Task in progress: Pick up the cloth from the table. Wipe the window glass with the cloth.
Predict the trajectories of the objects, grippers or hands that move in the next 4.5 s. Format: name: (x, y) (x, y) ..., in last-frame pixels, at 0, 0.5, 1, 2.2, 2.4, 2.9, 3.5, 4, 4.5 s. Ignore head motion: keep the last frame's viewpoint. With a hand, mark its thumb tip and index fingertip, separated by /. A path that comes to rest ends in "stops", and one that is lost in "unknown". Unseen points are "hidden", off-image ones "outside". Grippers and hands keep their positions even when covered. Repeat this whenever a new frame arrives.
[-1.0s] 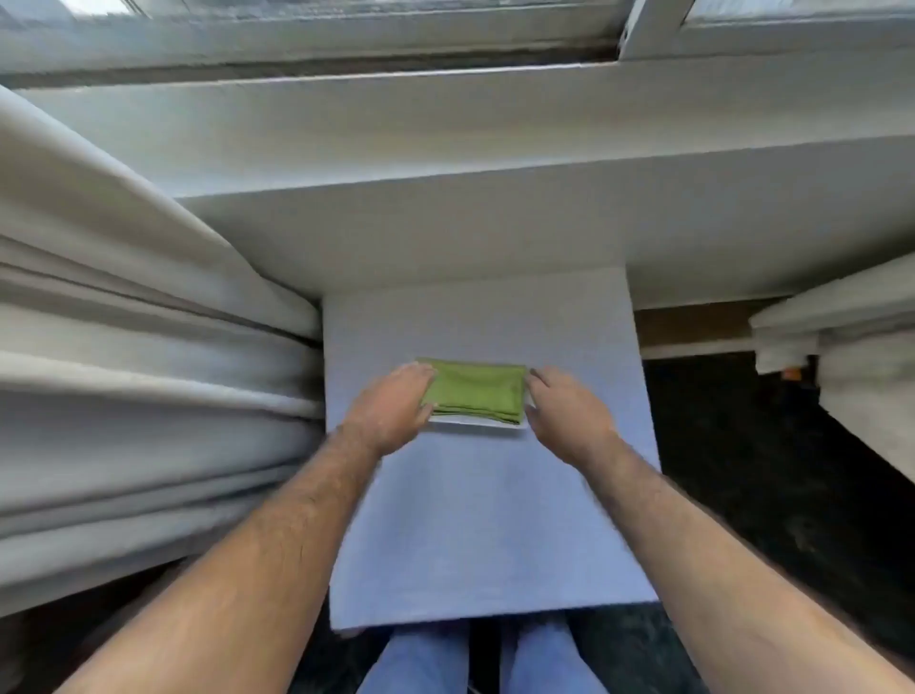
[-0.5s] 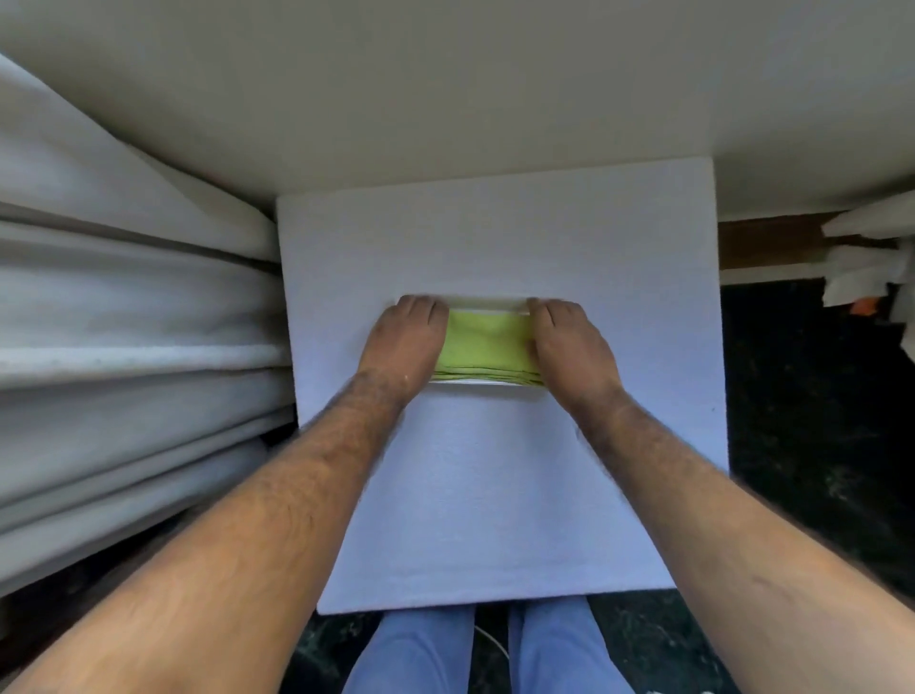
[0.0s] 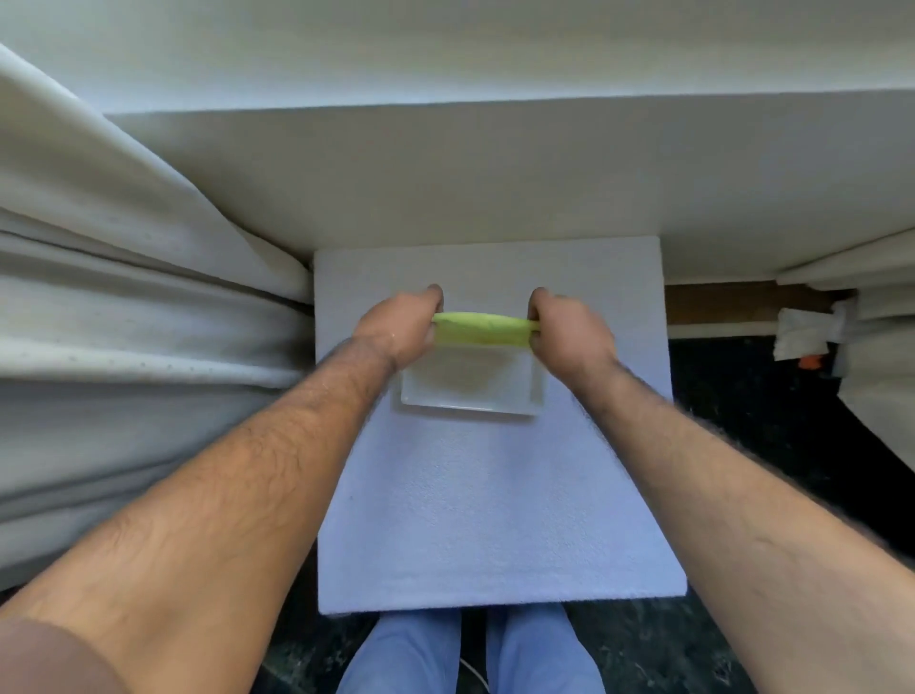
folded green cloth: (485, 331) outside hidden hidden hidden hidden hidden hidden hidden
left hand: (426, 323)/(429, 313) outside unknown
right hand: (554, 332)/(541, 321) outside unknown

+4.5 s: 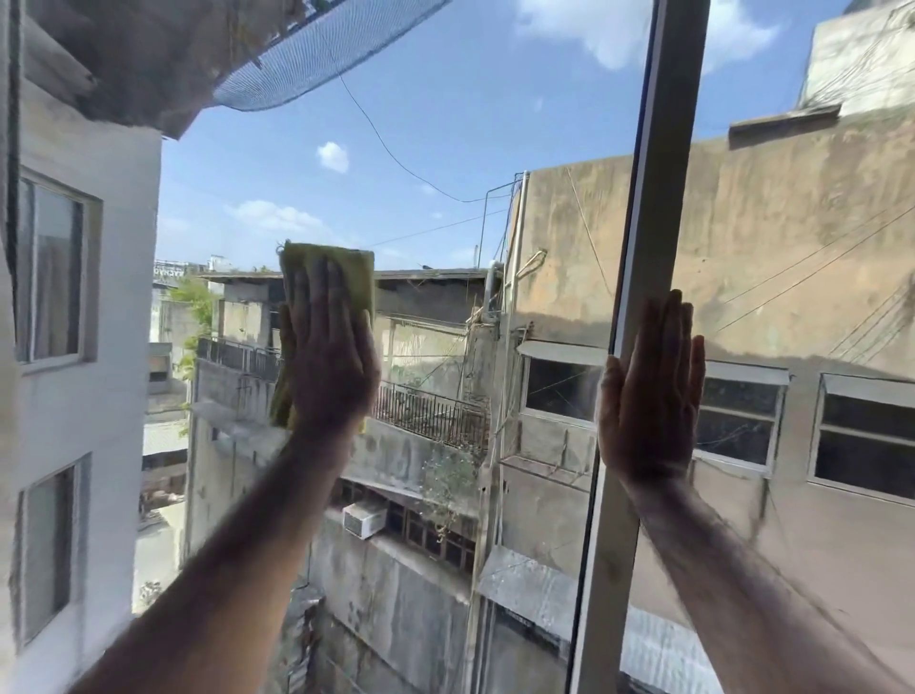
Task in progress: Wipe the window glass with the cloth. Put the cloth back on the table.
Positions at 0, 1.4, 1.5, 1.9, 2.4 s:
folded green cloth: (325, 333) (419, 339) (420, 343) (445, 414) outside
left hand: (353, 312)/(323, 266) (403, 284)/(422, 232) (407, 288)/(421, 256) (405, 369)/(393, 356) outside
right hand: (626, 357)/(669, 304) (623, 357)/(665, 302) (623, 359)/(668, 304) (464, 508)/(483, 459) outside

